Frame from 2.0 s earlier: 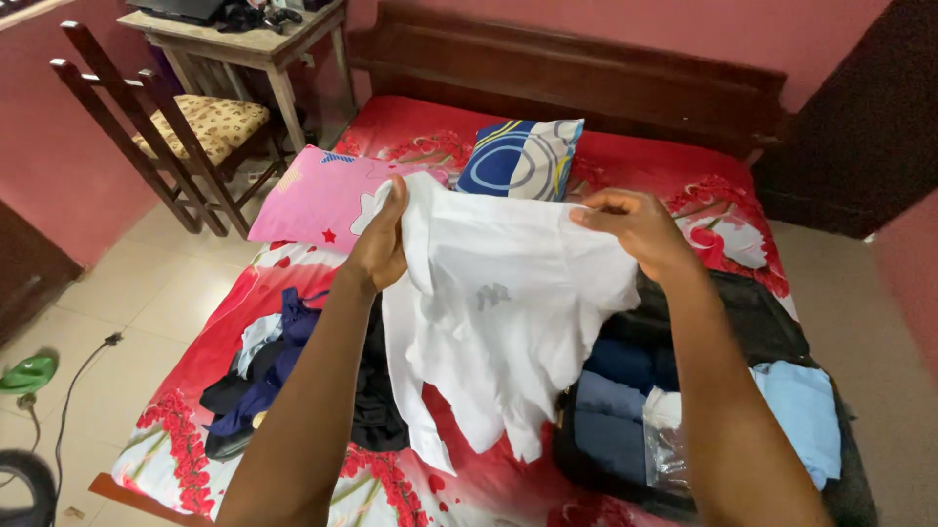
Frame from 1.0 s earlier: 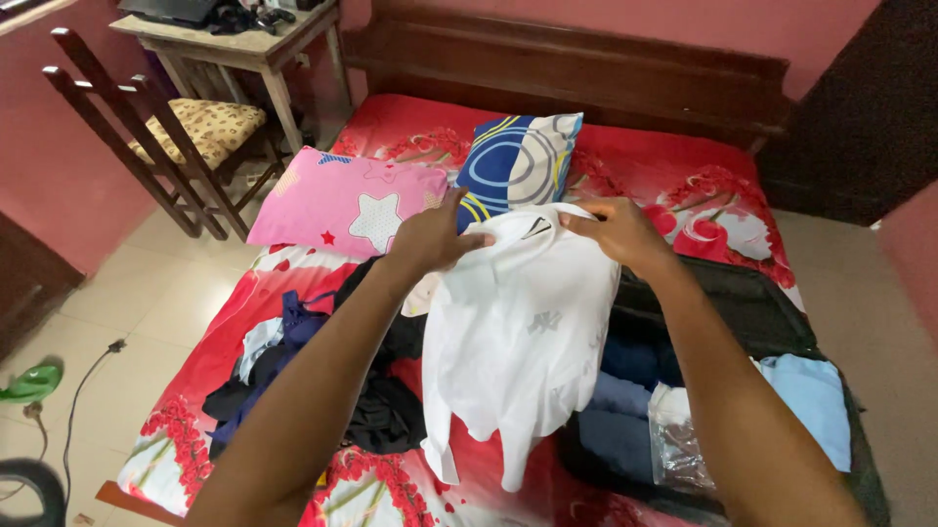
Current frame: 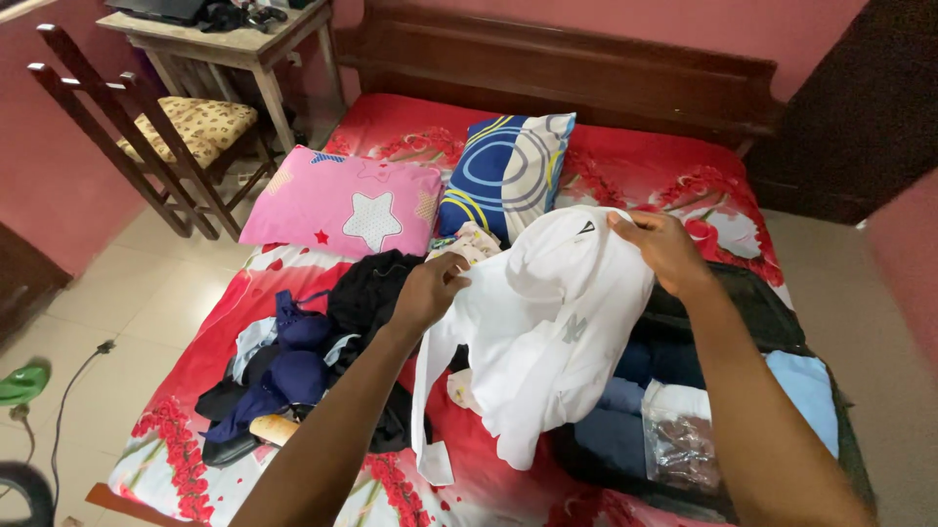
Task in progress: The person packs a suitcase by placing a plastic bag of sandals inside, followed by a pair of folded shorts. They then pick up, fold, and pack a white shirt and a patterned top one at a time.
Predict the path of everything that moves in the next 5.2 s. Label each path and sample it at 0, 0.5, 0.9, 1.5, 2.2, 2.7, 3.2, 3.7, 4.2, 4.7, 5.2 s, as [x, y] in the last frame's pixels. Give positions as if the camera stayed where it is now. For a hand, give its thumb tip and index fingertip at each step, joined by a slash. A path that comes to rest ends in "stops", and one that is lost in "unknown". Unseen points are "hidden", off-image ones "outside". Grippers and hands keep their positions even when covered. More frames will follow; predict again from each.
white long-sleeved shirt: [539, 322] [535, 324] [528, 324] [504, 317] [496, 325] [496, 327] [491, 317] [478, 312] [481, 282] [484, 269] [461, 273]
left hand: [468, 283]/[463, 267] [459, 306]/[469, 298] [426, 271]/[435, 268] [434, 241]/[430, 220] [417, 249]/[423, 226] [448, 273]/[445, 249] [468, 221]/[448, 234] [479, 199]/[488, 220] [493, 202]/[497, 176] [490, 168]/[481, 154] [498, 181]/[488, 167]
right hand: [613, 220]/[603, 225] [618, 217]/[605, 219] [623, 224]/[615, 224] [613, 227]/[611, 230] [588, 249]/[575, 245] [564, 253]/[563, 255] [526, 214]/[545, 216] [481, 219]/[483, 212] [505, 188]/[493, 191] [541, 213]/[548, 198] [488, 282]/[490, 256]

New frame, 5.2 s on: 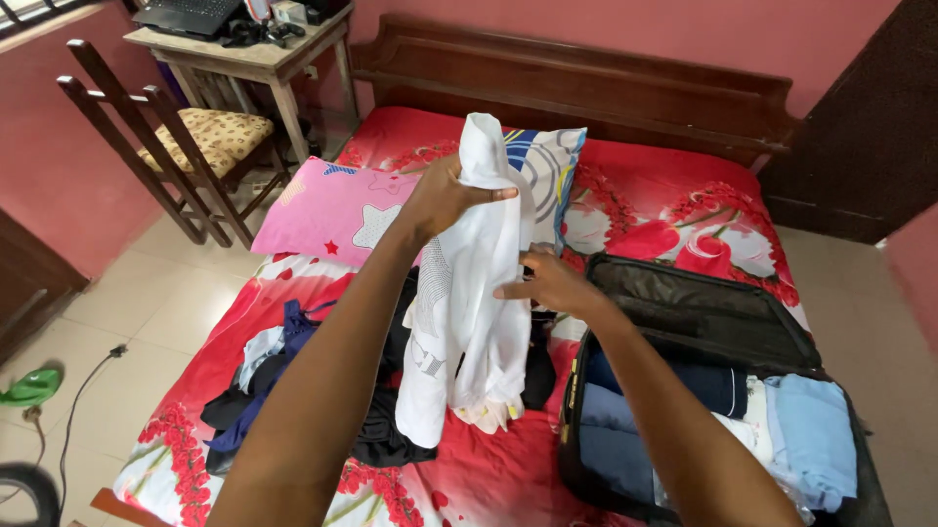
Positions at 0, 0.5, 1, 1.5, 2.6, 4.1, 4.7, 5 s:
white long-sleeved shirt: [472, 285] [469, 290] [470, 292] [496, 298] [500, 345] [509, 328] [473, 320] [479, 331]
left hand: [512, 195]/[502, 181] [500, 186]/[485, 175] [466, 208]/[457, 185] [481, 200]/[491, 204] [458, 261]/[477, 260] [494, 286]/[456, 283] [436, 308]/[473, 305] [459, 312]/[483, 306]
right hand: [499, 295]/[501, 269] [496, 283]/[492, 259] [545, 276]/[562, 267] [570, 253]/[563, 238] [554, 253]/[530, 257] [532, 283]/[508, 277] [508, 309]/[486, 318] [485, 309]/[476, 276]

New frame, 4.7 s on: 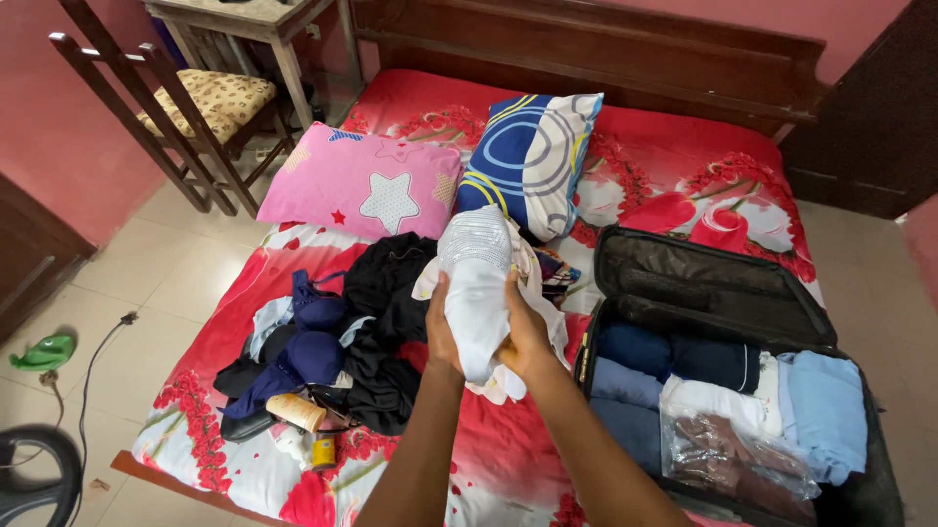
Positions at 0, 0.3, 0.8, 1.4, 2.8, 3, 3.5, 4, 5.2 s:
white long-sleeved shirt: [478, 290] [483, 301] [483, 316] [499, 308] [521, 317] [526, 314] [517, 306] [496, 295] [498, 305]
left hand: [440, 277]/[477, 274] [463, 281]/[488, 276] [494, 279]/[481, 266] [494, 253]/[465, 239] [528, 249]/[487, 231] [502, 269]/[494, 263] [519, 295]/[503, 255] [553, 289]/[523, 265] [480, 273]/[489, 268]
right hand: [513, 278]/[490, 287] [490, 278]/[481, 244] [509, 274]/[505, 256] [534, 285]/[514, 272] [548, 290]/[536, 267] [553, 289]/[520, 283] [528, 292]/[546, 270] [565, 271]/[537, 265] [522, 334]/[514, 318]

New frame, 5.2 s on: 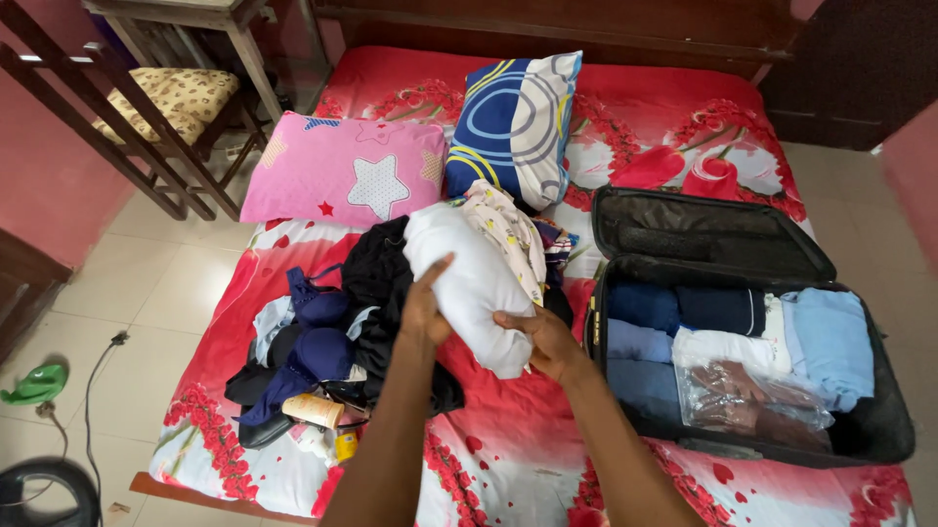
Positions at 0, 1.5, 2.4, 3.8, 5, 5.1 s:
white long-sleeved shirt: [472, 290] [650, 330] [622, 329] [623, 327] [624, 310] [624, 310]
pale pink lemon-print top: [509, 237] [509, 237] [509, 237] [509, 237] [477, 246] [476, 236]
left hand: [450, 259]/[459, 252] [611, 312]/[607, 305] [592, 326]/[591, 304] [603, 353]/[597, 326] [456, 363]/[446, 348] [474, 346]/[457, 324]
right hand: [499, 317]/[490, 301] [684, 326]/[675, 322] [641, 337]/[647, 327] [633, 361]/[640, 337] [488, 339]/[486, 336] [492, 321]/[493, 316]

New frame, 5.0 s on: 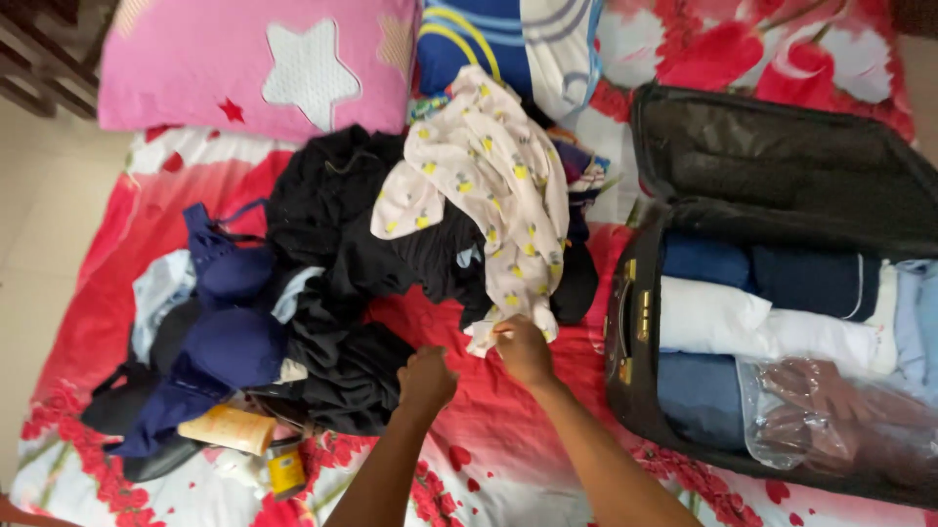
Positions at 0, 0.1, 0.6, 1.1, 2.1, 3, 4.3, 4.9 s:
pale pink lemon-print top: [491, 198] [493, 191] [535, 206] [517, 198] [549, 306] [534, 284] [537, 236] [525, 285]
left hand: [455, 373]/[442, 348] [482, 361]/[458, 322] [515, 257]/[516, 219] [545, 223]/[529, 139] [539, 259]/[544, 231] [622, 257]/[594, 159] [600, 27]/outside [553, 47]/[604, 54]
right hand: [501, 333]/[497, 329] [511, 325]/[513, 318] [642, 182]/[625, 168] [743, 26]/outside [679, 177]/[608, 211] [674, 147]/[620, 163] outside [650, 213]/[613, 208]

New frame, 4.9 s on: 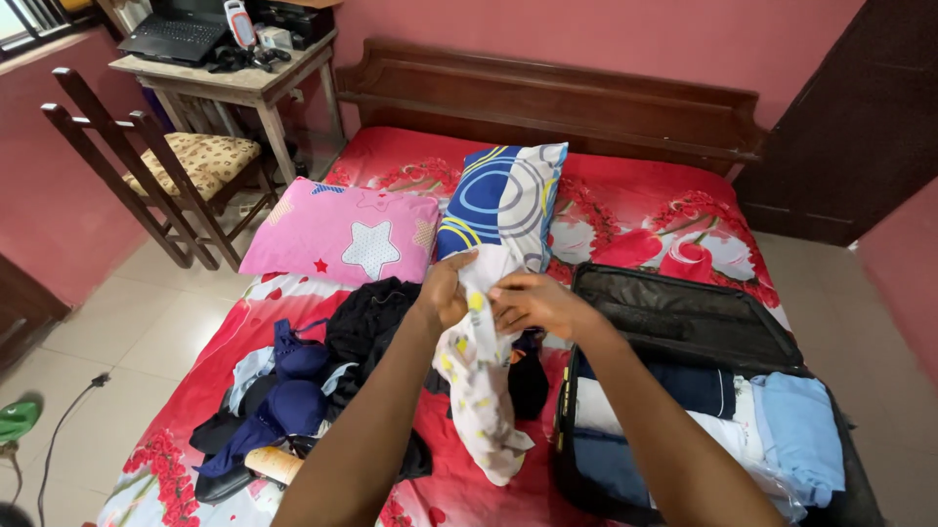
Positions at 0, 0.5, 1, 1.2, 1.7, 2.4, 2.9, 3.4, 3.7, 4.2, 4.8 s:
pale pink lemon-print top: [481, 363] [477, 333] [474, 342] [484, 347] [511, 354] [506, 342] [507, 340] [513, 338] [500, 335] [504, 344] [513, 327]
left hand: [471, 247]/[490, 249] [449, 231]/[442, 254] [483, 272]/[491, 252] [476, 259]/[471, 258] [478, 285]/[469, 264] [469, 231]/[454, 245] [445, 258]/[449, 241] [462, 263]/[471, 248] [459, 257]/[467, 243] [490, 244]/[476, 244] [520, 256]/[519, 249]
right hand: [496, 292]/[491, 295] [530, 286]/[540, 285] [502, 299]/[499, 281] [512, 283]/[515, 265] [512, 276]/[520, 262] [562, 296]/[556, 284] [579, 268]/[568, 269] [590, 264]/[580, 265] [577, 283]/[558, 281] [534, 251]/[557, 248] [534, 249]/[523, 250]

